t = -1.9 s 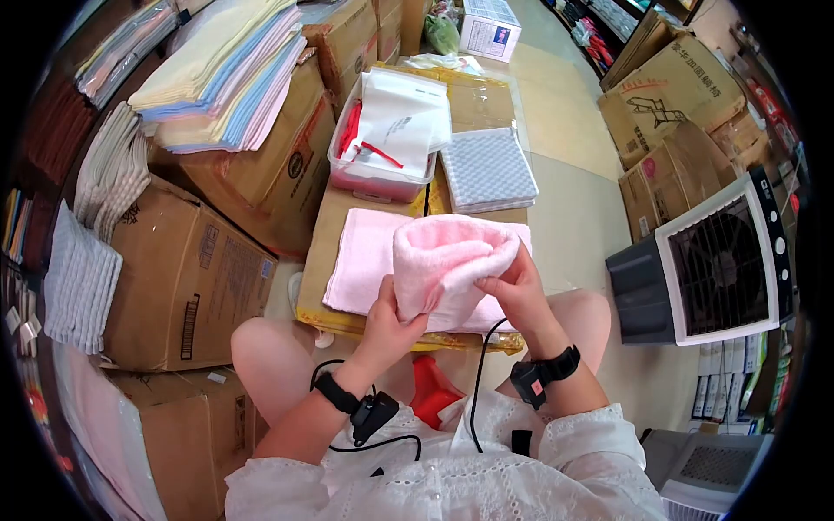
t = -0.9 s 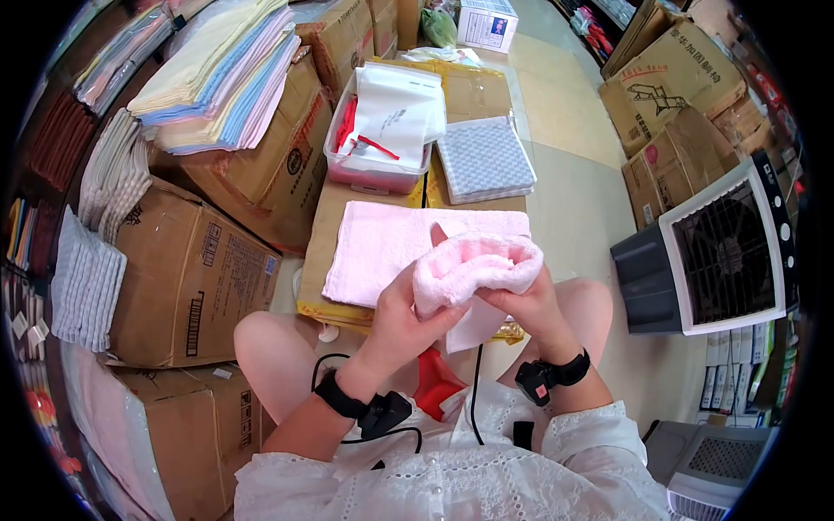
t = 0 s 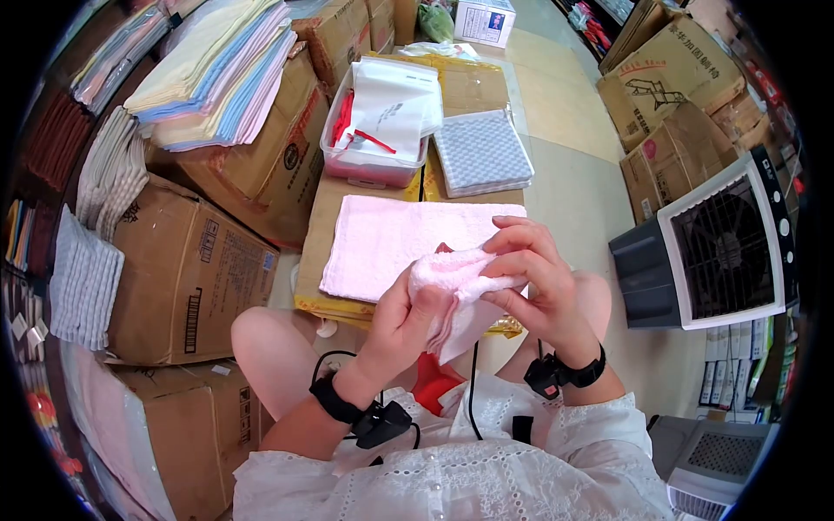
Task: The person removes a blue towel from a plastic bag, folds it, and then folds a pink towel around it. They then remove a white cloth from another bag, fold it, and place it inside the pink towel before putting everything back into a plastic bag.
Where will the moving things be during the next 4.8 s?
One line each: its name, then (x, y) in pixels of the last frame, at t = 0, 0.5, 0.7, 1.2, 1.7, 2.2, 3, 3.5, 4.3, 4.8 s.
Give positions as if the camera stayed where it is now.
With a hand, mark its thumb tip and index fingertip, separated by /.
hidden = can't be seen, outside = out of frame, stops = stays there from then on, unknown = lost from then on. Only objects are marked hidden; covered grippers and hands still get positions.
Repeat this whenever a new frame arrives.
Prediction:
folded pink towel: (464, 293) (473, 291) (479, 286) (481, 255) (478, 217) (449, 231) (443, 240) (443, 229) (436, 237) (410, 238)
left hand: (445, 290)/(450, 260) (458, 290)/(450, 253) (455, 284)/(448, 249) (448, 215)/(449, 206) (439, 181)/(446, 180) (417, 186)/(422, 188) (415, 195)/(418, 200) (425, 210)/(423, 198) (429, 259)/(402, 222) (425, 274)/(403, 221)
right hand: (487, 291)/(493, 268) (498, 282)/(508, 243) (496, 276)/(503, 228) (478, 220)/(469, 211) (482, 230)/(464, 226) (466, 246)/(454, 246) (455, 263)/(455, 274) (456, 264)/(461, 269) (463, 254)/(478, 264) (460, 179)/(457, 168)

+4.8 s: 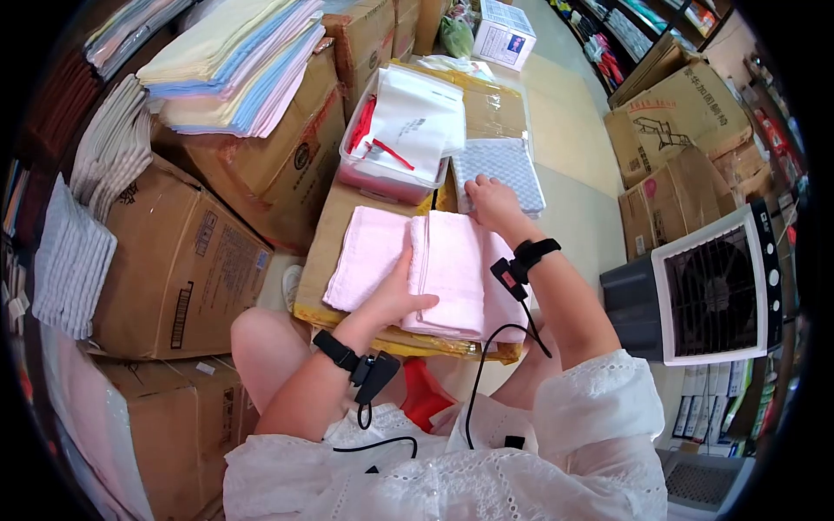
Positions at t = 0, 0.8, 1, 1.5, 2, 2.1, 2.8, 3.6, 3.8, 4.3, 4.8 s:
folded pink towel: (447, 271) (451, 334) stops
blue checkered towel: (500, 172) (531, 147) (523, 160) (481, 215) (441, 237) (441, 243) (452, 207) (448, 277) (446, 279) (450, 278) (448, 313)
left hand: (436, 297)/(417, 241) (436, 306)/(444, 271) (439, 322)/(442, 276) (441, 217)/(435, 183) (399, 212)/(404, 201) (400, 230)/(403, 213) (391, 232)/(394, 213) (412, 276)/(405, 278) (413, 281)/(400, 281) (411, 288)/(408, 267) (408, 337)/(408, 307)
right hand: (474, 204)/(472, 193) (563, 112)/(566, 108) (582, 112)/(578, 108) (547, 142)/(533, 139) (486, 215)/(476, 210) (483, 218)/(474, 209) (510, 224)/(503, 217) (487, 269)/(483, 278) (482, 273)/(493, 284) (495, 270)/(499, 265) (509, 280)/(501, 270)

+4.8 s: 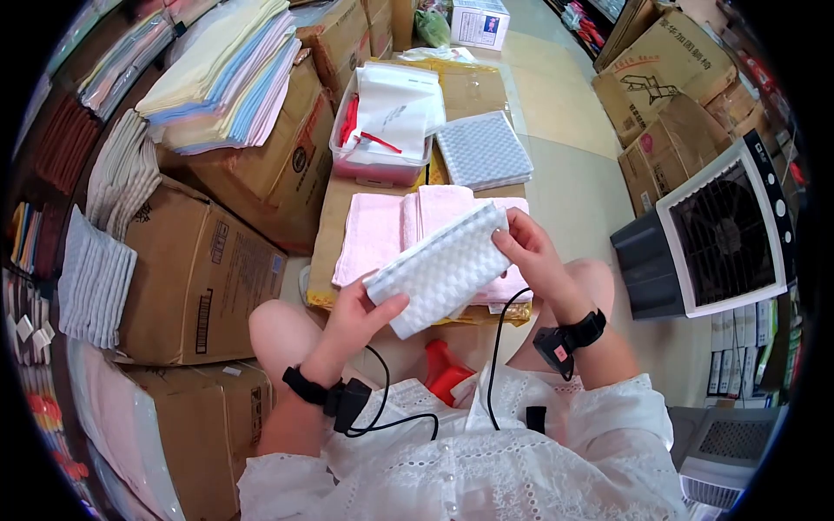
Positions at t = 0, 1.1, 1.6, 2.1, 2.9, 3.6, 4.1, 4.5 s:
blue checkered towel: (439, 268) (475, 282) (446, 233) stops
left hand: (405, 296)/(404, 269) (449, 337)/(454, 313) (435, 266)/(430, 258) (441, 264)/(429, 258) (447, 270)/(420, 250) (446, 275)/(444, 243) (445, 274)/(443, 241) (451, 271)/(441, 241)
right hand: (495, 230)/(487, 224) (505, 233)/(498, 224) (444, 186)/(446, 177) (452, 184)/(456, 167) (455, 231)/(449, 203) (472, 191)/(469, 172) (446, 224)/(440, 198) (440, 225)/(434, 196)

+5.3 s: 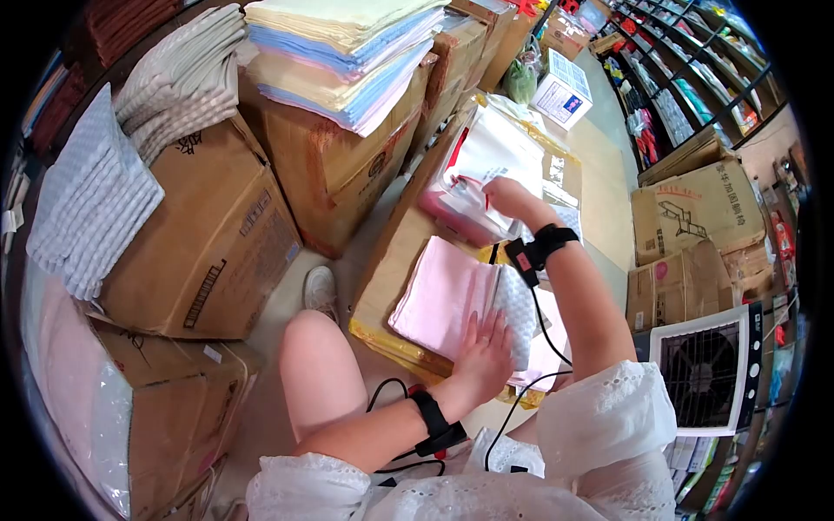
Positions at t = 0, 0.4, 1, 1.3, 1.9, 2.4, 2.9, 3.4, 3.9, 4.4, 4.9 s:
red ribbon tie: (474, 185) (520, 292) (513, 297) (513, 297) (513, 297) (513, 297) (513, 297) (513, 297) (523, 304) stops
right hand: (491, 197)/(486, 195) (542, 300)/(527, 291) (542, 316)/(546, 321) (543, 313)/(543, 321) (536, 302)/(543, 290) (553, 293)/(554, 275) (525, 279)/(535, 257) (535, 286)/(540, 279) (523, 286)/(530, 286) (542, 291)/(537, 298) (546, 290)/(553, 274)

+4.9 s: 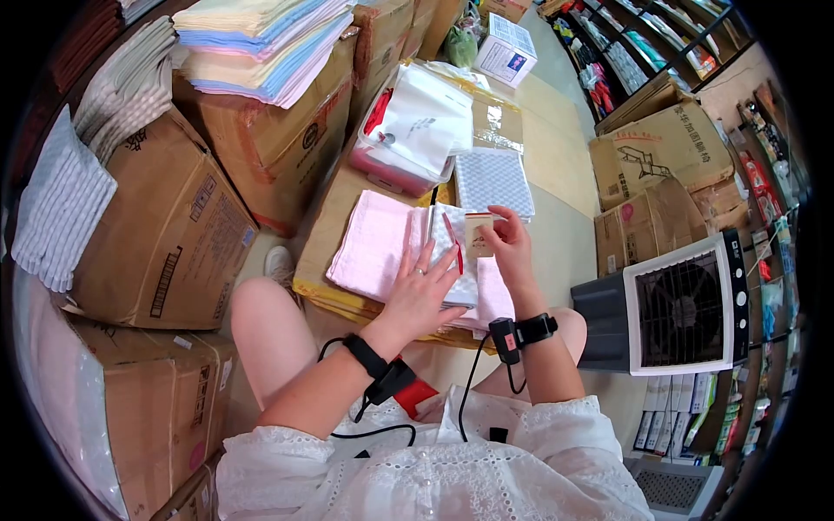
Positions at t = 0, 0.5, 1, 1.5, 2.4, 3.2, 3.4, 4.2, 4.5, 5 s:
frosted plastic bag: (422, 125) (422, 125) (422, 125) (422, 125) (417, 124) (410, 132) (418, 125) (464, 107) (394, 166) (340, 272)
left hand: (459, 306)/(457, 268) (457, 305)/(455, 267) (470, 302)/(455, 258) (444, 265)/(424, 229) (439, 266)/(423, 241) (440, 271)/(430, 245) (440, 273)/(432, 248) (420, 268)/(413, 254) (380, 224)/(385, 221) (338, 287)/(347, 282)
right hand: (483, 224)/(488, 208) (467, 214)/(473, 203) (479, 171)/(480, 167) (443, 148)/(436, 136) (418, 158)/(417, 157) (437, 127)/(437, 127) (450, 133)/(453, 136) (496, 108)/(503, 120) (387, 245)/(406, 238) (349, 298)/(363, 303)

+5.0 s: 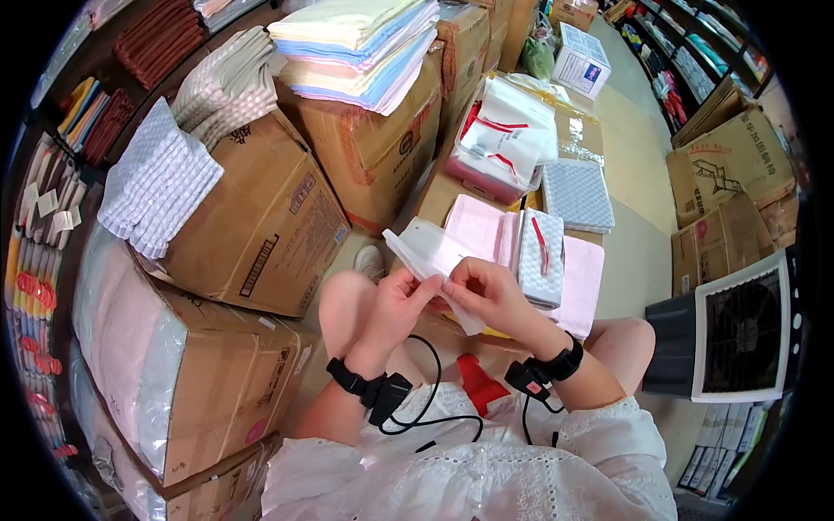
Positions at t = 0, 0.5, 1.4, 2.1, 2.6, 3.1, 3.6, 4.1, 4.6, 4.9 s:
frosted plastic bag: (437, 264) (432, 275) (391, 293) (366, 291) (386, 291) (411, 267) (463, 221) (461, 230) (461, 235) (465, 236)
left hand: (437, 274)/(445, 272) (422, 297)/(413, 313) (386, 294)/(392, 272) (325, 262)/(379, 235) (353, 268)/(394, 247) (349, 268)/(433, 254) (417, 232)/(471, 228) (458, 272)/(471, 266) (453, 267)/(452, 261) (450, 264)/(447, 262)
right hand: (447, 285)/(458, 290) (501, 241)/(513, 246) (402, 372)/(408, 369) (399, 351)/(406, 337) (472, 237)/(468, 241) (509, 210)/(505, 218) (511, 223)/(524, 200) (481, 276)/(485, 269) (493, 272)/(500, 260) (581, 233)/(581, 244)

